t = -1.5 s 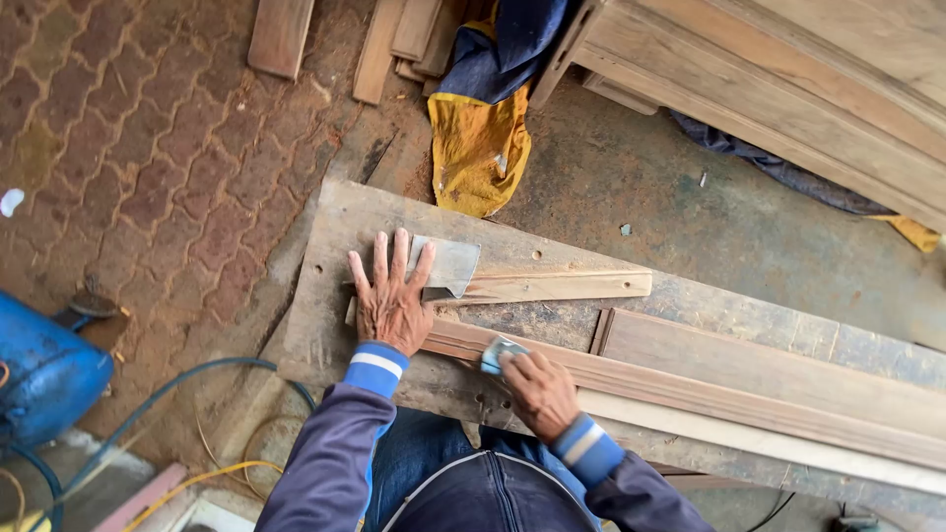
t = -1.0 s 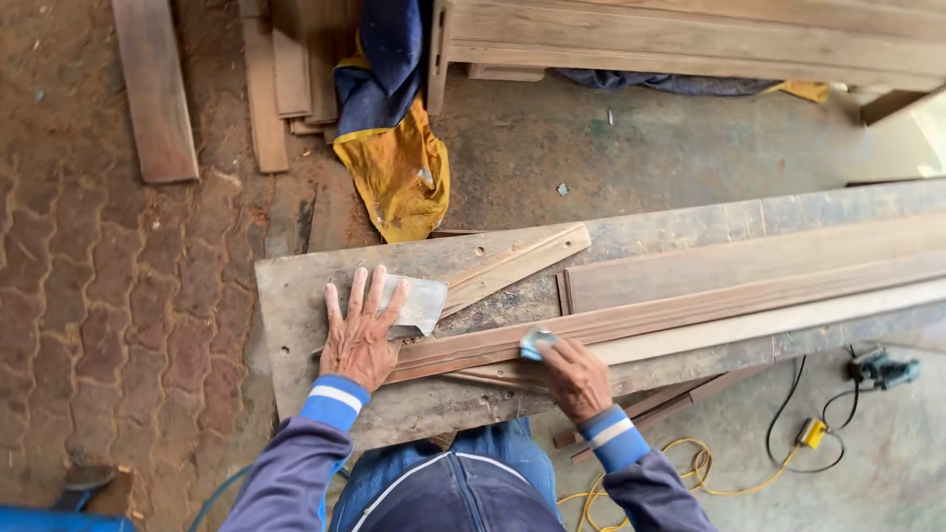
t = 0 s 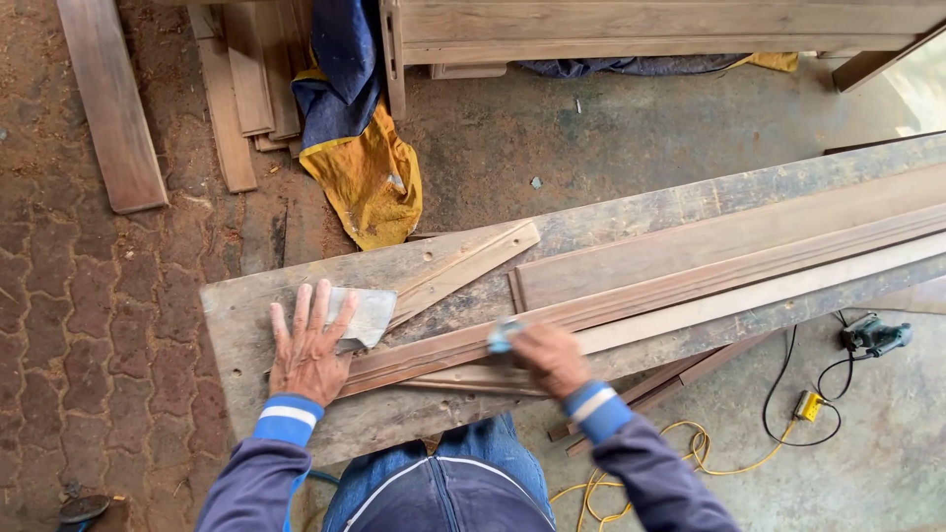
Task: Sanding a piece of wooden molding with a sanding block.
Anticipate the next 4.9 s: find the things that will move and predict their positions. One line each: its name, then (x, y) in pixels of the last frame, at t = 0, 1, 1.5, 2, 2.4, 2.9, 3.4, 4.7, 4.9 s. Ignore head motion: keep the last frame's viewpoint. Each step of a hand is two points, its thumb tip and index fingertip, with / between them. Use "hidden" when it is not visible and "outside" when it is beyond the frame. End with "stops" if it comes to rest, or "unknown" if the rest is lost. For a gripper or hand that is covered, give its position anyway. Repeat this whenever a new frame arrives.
small blue sanding block: (503, 337) (546, 328) (620, 306) (605, 306) (653, 294) (635, 301) (626, 305) (655, 288) (671, 288)
long grooved wooden molding strip: (650, 293) (666, 288) (683, 283) (701, 278) stops
right hand: (528, 350)/(511, 337) (571, 339)/(548, 328) (636, 321)/(626, 306) (625, 320)/(614, 306) (664, 301)/(656, 291) (658, 318)/(643, 300) (626, 320)/(620, 307) (666, 296)/(665, 293) (694, 299)/(685, 282)

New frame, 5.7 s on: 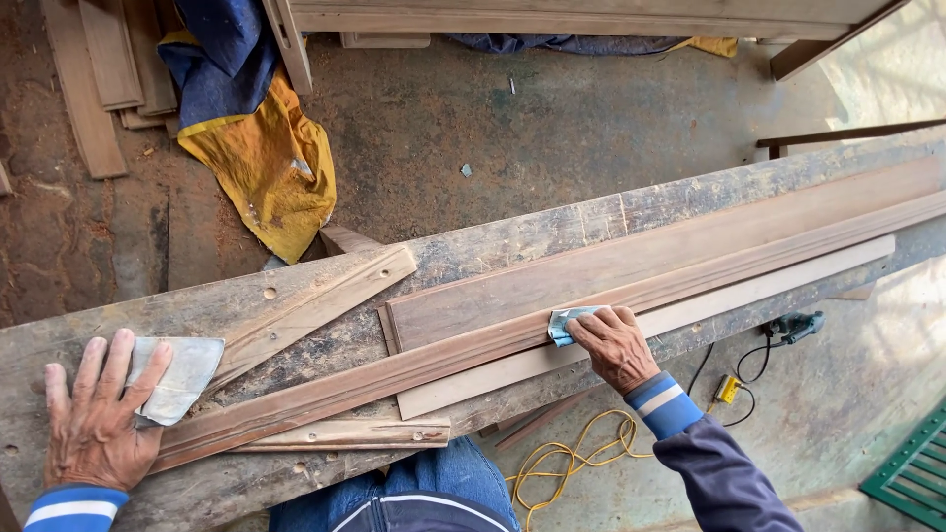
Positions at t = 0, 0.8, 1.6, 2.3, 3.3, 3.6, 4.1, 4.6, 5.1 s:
small blue sanding block: (568, 325) (452, 358) (416, 371) (333, 407) (436, 367) (286, 420) (328, 405) (426, 365) (402, 391)
long grooved wooden molding strip: (591, 309) (577, 317) (532, 335) (513, 348) (512, 348) (510, 347) (515, 349) (515, 347) (503, 354)
right hand: (586, 342)/(568, 324) (483, 372)/(458, 353) (448, 389)/(424, 371) (369, 425)/(341, 402) (468, 389)/(441, 368) (319, 436)/(294, 418) (361, 418)/(333, 403) (465, 381)/(434, 365) (438, 415)/(406, 391)

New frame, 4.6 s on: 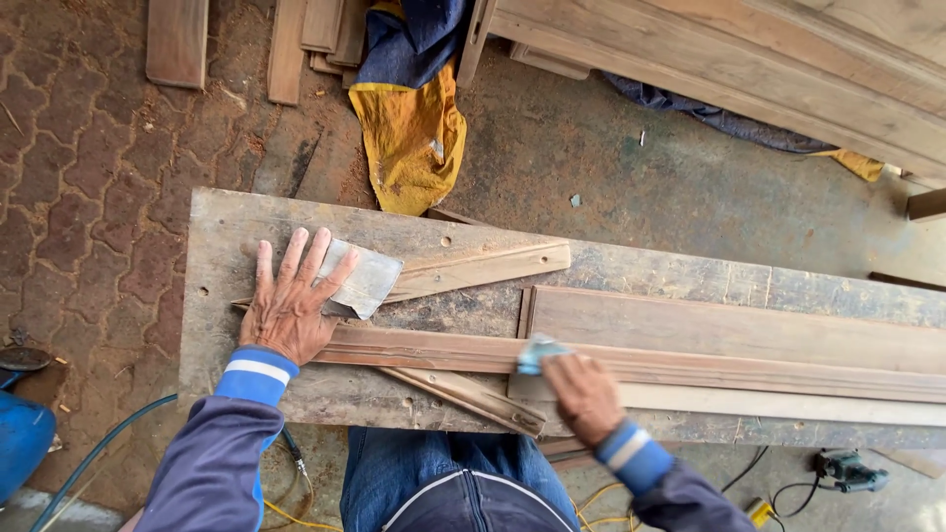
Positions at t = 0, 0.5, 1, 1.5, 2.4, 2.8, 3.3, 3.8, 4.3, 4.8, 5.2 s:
small blue sanding block: (538, 355) (515, 369) (518, 374) (525, 375) (489, 368) (634, 374) (683, 374) (563, 370) (579, 370) (683, 378) (740, 385)
grey sandpaper sheet: (362, 278) (361, 278) (360, 278) (362, 279) (360, 277) (362, 280) (493, 269) (499, 277) stops
long grooved wooden molding strip: (650, 366) (642, 367) (640, 365) (651, 367) (663, 363) (670, 364) (679, 358) (664, 360) (665, 359) (670, 362) (674, 362)
left hand: (334, 316)/(352, 251) (326, 312)/(352, 251) (334, 316)/(349, 250) (332, 315)/(350, 252) (334, 310)/(356, 253) (340, 312)/(358, 257) (493, 307)/(483, 259) (491, 304)/(488, 258) stops
right hand: (570, 383)/(547, 357) (542, 404)/(521, 370) (549, 391)/(528, 376) (564, 400)/(538, 370) (521, 392)/(499, 364) (657, 392)/(643, 372) (711, 398)/(693, 374) (598, 400)/(581, 370) (619, 393)/(598, 366) (721, 390)/(693, 372) (777, 396)/(748, 379)

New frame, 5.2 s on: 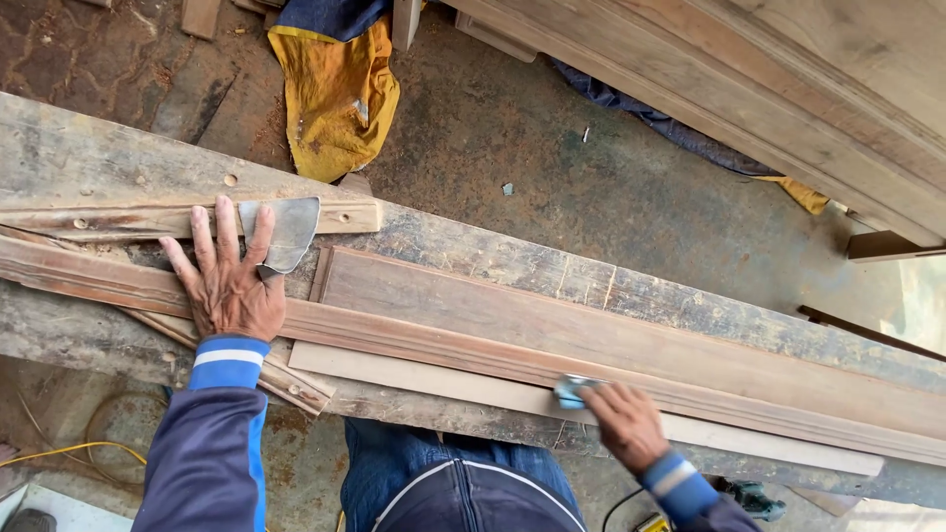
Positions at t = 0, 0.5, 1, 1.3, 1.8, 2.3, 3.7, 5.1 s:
small blue sanding block: (572, 392) (529, 386) (460, 367) (661, 405) (594, 387) (549, 380) (371, 336) (445, 357)
long grooved wooden molding strip: (480, 355) (495, 357) (496, 352) (495, 356) (500, 358) (481, 357) (447, 351) (447, 342)
right hand: (606, 408)/(580, 386) (568, 406)/(542, 376) (482, 394)/(468, 368) (684, 420)/(667, 402) (618, 404)/(605, 388) (561, 395)/(548, 381) (404, 365)/(380, 338) (467, 377)/(449, 357)

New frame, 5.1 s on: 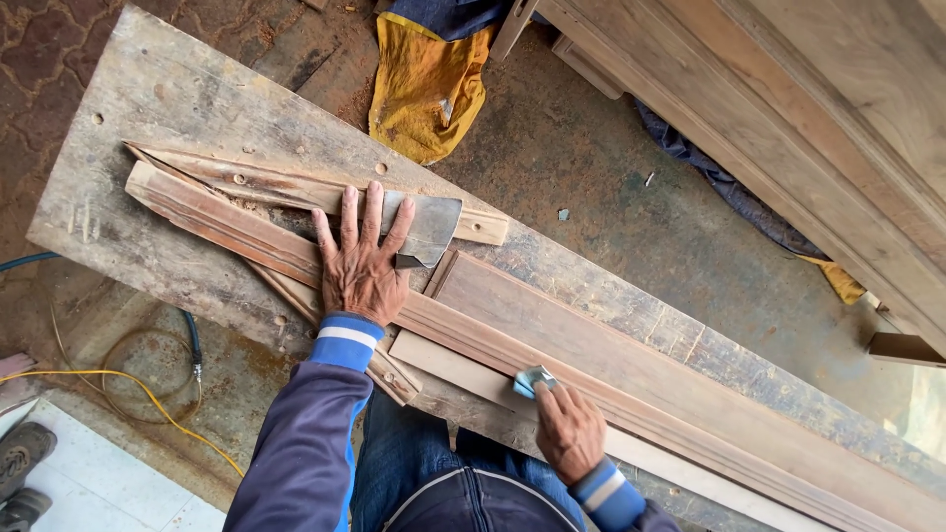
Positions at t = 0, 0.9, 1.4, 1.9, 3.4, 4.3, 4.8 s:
small blue sanding block: (532, 383) (457, 365) (443, 355) (420, 340) (446, 371) (487, 389) (476, 383)
grey sandpaper sheet: (426, 229) (417, 252) (417, 251) (416, 248) (350, 228) stops
long grooved wooden molding strip: (554, 374) (549, 397) (546, 396) (546, 396) (524, 399) stops
left hand: (409, 261)/(408, 201) (399, 278)/(401, 223) (400, 275)/(400, 223) (403, 279)/(400, 223) (333, 259)/(341, 200) stops
right hand: (549, 406)/(538, 385) (477, 400)/(462, 365) (468, 388)/(450, 354) (446, 374)/(428, 341) (463, 401)/(454, 378) (496, 407)/(495, 396) (489, 404)/(484, 383)

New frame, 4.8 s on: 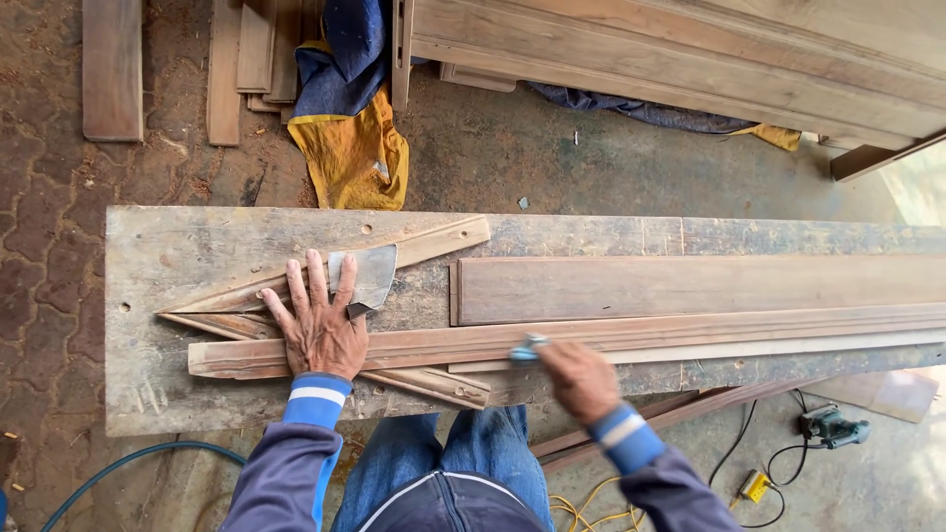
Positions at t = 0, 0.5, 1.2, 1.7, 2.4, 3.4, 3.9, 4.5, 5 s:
small blue sanding block: (528, 349) (528, 347) (705, 336) (690, 335) (632, 349) (474, 357) (271, 374) (272, 376) (264, 374)
grey sandpaper sheet: (365, 276) (357, 275) (330, 278) (335, 278) (354, 279) (206, 278) (216, 283) (216, 279) (219, 275)
long grooved wooden molding strip: (576, 334) (604, 331) (622, 334) (617, 338) (600, 338) (559, 338) (462, 348) (428, 350) (430, 340)
left hand: (363, 311)/(349, 257) (357, 315)/(348, 254) (330, 299)/(326, 272) (336, 298)/(331, 271) (357, 299)/(350, 262) (212, 314)/(171, 264) (221, 310)/(184, 268) (215, 312)/(175, 262) (223, 322)/(181, 254)
right hand: (547, 359)/(534, 345) (550, 364)/(536, 349) (724, 352)/(713, 331) (708, 351)/(701, 338) (652, 373)/(642, 351) (501, 371)/(475, 354) (312, 394)/(283, 366) (313, 389)/(278, 365) (311, 385)/(267, 361)

